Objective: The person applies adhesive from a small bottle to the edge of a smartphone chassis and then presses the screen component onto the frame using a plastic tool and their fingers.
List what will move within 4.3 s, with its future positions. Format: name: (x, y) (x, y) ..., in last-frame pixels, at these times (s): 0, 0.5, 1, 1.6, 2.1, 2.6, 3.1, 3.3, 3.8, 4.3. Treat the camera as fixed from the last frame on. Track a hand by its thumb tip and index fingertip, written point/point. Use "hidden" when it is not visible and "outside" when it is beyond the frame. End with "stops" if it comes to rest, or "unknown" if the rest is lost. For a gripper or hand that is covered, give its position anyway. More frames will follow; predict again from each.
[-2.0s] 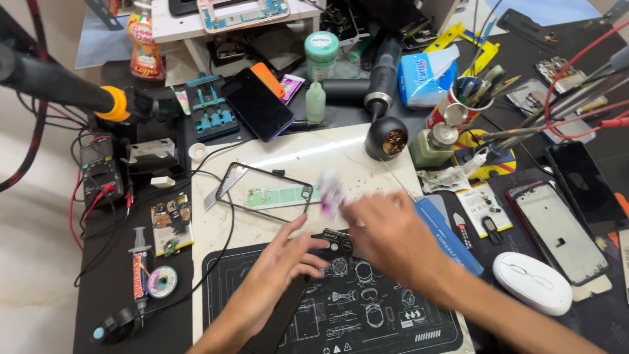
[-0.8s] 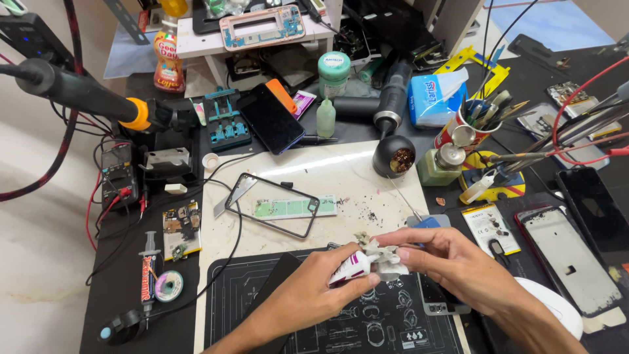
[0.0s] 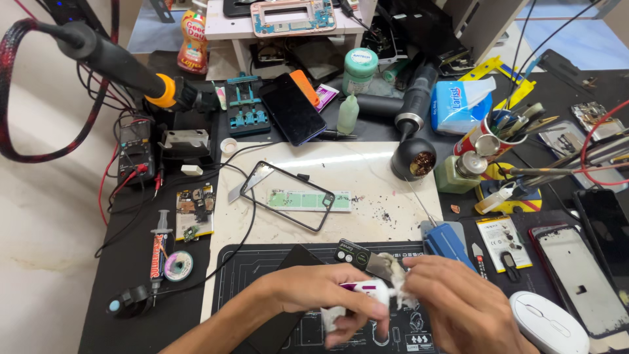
white and purple glue tube: (356, 295) (317, 256) (290, 257) (286, 256) (282, 267) (287, 281) (290, 282) (290, 282) (290, 282) (296, 284)
crumpled white tissue: (397, 278) (468, 205) (459, 204) (449, 203) stops
small black glue cap: (303, 177) (303, 177) (303, 177) (301, 174) (336, 220) (343, 267) (340, 272) (339, 272) (333, 274) (332, 272)
left hand: (385, 312)/(384, 336) (333, 261)/(316, 245) (308, 254)/(295, 244) (299, 260)/(283, 245) (303, 264)/(280, 252) (309, 278)/(286, 261) (310, 278)/(289, 261) (309, 278)/(288, 261) (310, 280)/(288, 261) (311, 285)/(292, 260)
right hand: (418, 292)/(415, 283) (476, 208)/(480, 193) (410, 192)/(403, 175) (306, 177)/(300, 169) (335, 231)/(330, 215) (340, 277)/(339, 261) (339, 280)/(336, 264) (338, 280)/(335, 264) (334, 284)/(327, 262) (332, 281)/(325, 262)

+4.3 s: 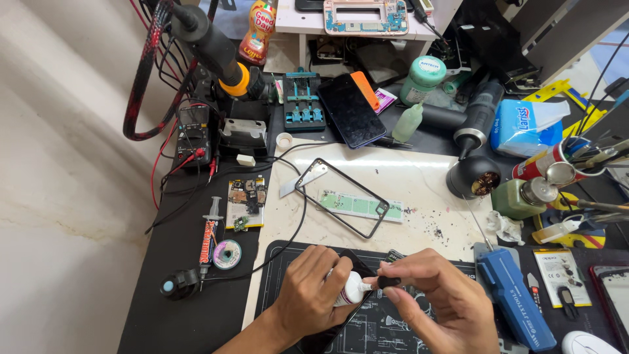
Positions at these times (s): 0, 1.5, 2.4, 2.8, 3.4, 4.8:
white and purple glue tube: (350, 289) (347, 290) (349, 292) (359, 299) (416, 194) (409, 187)
small black glue cap: (388, 282) (390, 286) (369, 288) (384, 301) (441, 209) (421, 214)
black smartphone: (320, 338) (320, 338) (320, 338) (320, 338) (320, 338) (360, 318)
metal pry tool with black handle: (396, 257) (396, 257) (396, 257) (396, 257) (396, 257) (446, 291)
left hand: (363, 293)/(350, 264) (363, 291)/(346, 263) (366, 295)/(353, 273) (371, 321)/(359, 295) (390, 279)/(375, 213) outside/(351, 289)
right hand: (391, 292)/(387, 271) (395, 296)/(391, 276) (377, 302)/(374, 280) (395, 321)/(399, 296) (448, 206)/(443, 233) (415, 293)/(421, 284)

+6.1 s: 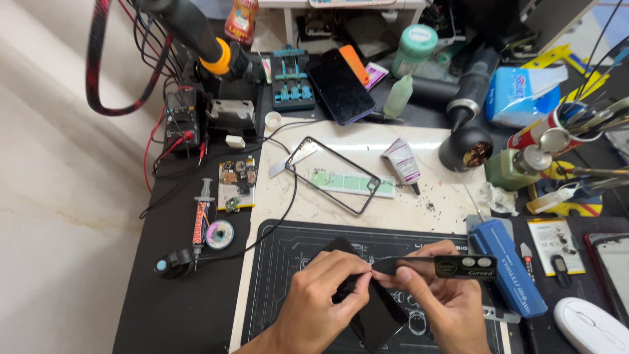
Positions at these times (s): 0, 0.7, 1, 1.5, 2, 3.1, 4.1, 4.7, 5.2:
black smartphone: (369, 303) (369, 303) (369, 303) (369, 303) (363, 281) (364, 286) (356, 277) stops
metal pry tool with black handle: (434, 266) (436, 272) (449, 264) (463, 260) (430, 291) (425, 296) (404, 279) (397, 266) (442, 327)
left hand: (368, 280)/(364, 271) (371, 267)/(362, 266) (368, 284)/(359, 276) (323, 261)/(317, 261) outside/(347, 255) (390, 352)/(348, 260) (389, 347)/(352, 258) stops
right hand: (406, 272)/(415, 255) (404, 275)/(410, 263) (427, 276)/(426, 254) (432, 268)/(424, 251) (391, 288)/(397, 285) (390, 290)/(399, 283) (370, 260)/(375, 255) (364, 252)/(367, 245) (404, 302)/(410, 298)

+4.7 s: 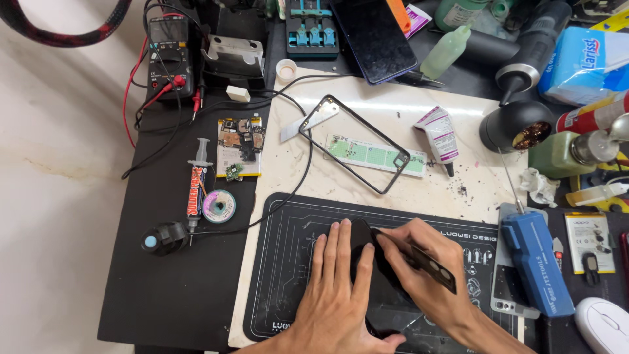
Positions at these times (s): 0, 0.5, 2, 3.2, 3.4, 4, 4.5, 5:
black smartphone: (379, 281) (382, 288) (381, 289) (382, 295) stops
metal pry tool with black handle: (418, 259) (460, 328) (411, 248) (414, 258) (410, 250) (413, 247) (416, 259) (409, 246)
right hand: (384, 243)/(388, 236) (422, 299)/(430, 296) (377, 235)/(381, 228) (380, 241)/(385, 235) (375, 234)/(380, 228) (375, 236)/(378, 231) (378, 237)/(380, 231) (374, 233)/(379, 227)

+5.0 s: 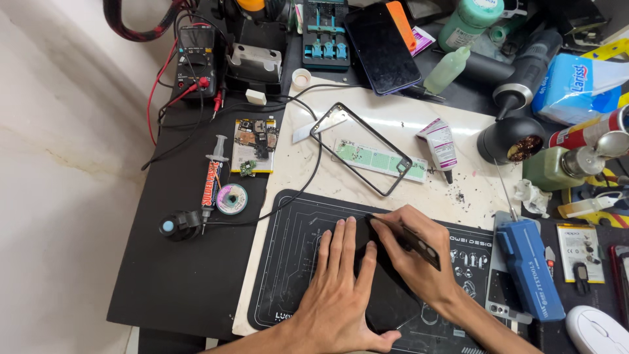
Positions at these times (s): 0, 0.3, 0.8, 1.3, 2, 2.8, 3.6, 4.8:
black smartphone: (381, 279) (368, 284) (359, 269) (362, 267) (361, 272) (381, 230) (380, 235) (378, 228)
metal pry tool with black handle: (410, 241) (423, 243) (425, 244) (422, 248) (468, 242) (480, 266) (472, 271) (440, 265)
left hand: (395, 340)/(366, 246) (363, 350)/(368, 251) (385, 274)/(348, 217) (376, 269)/(348, 215) (390, 243)/(358, 215) (398, 225)/(408, 201) (397, 229)/(408, 209) (377, 206)/(383, 188)
right hand: (378, 228)/(382, 223) (386, 233)/(390, 231) (390, 234)/(391, 234) (387, 235)/(388, 231) (417, 224)/(417, 217) (418, 232)/(434, 217) (412, 229)/(430, 216) (401, 236)/(412, 237)

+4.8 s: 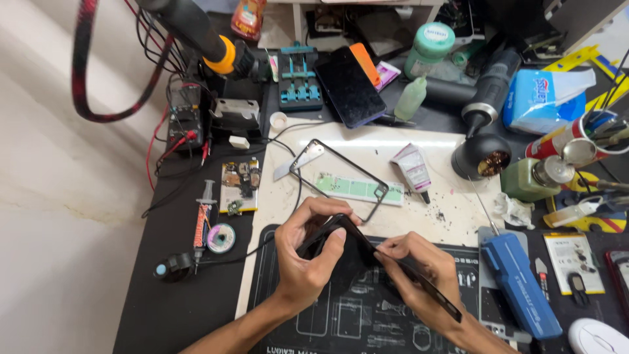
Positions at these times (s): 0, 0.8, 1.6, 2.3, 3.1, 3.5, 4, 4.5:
black smartphone: (344, 252) (344, 256) (343, 266) (333, 290) (334, 309) (327, 268) (327, 262) (316, 259)
metal pry tool with black handle: (420, 281) (417, 286) (432, 297) (439, 303) (434, 309) (434, 295) (422, 288) (403, 280)
left hand: (342, 231)/(346, 214) (340, 241)/(346, 226) (343, 247)/(350, 233) (348, 286)/(351, 258) (336, 282)/(350, 265) (343, 259)/(346, 244) (340, 255)/(340, 241) (328, 250)/(330, 234)
right hand: (380, 256)/(390, 256) (364, 250)/(373, 243) (375, 261)/(377, 245) (381, 282)/(391, 273) (388, 277)/(394, 274) (376, 266)/(379, 258) (365, 259)/(367, 247) (349, 251)/(351, 239)

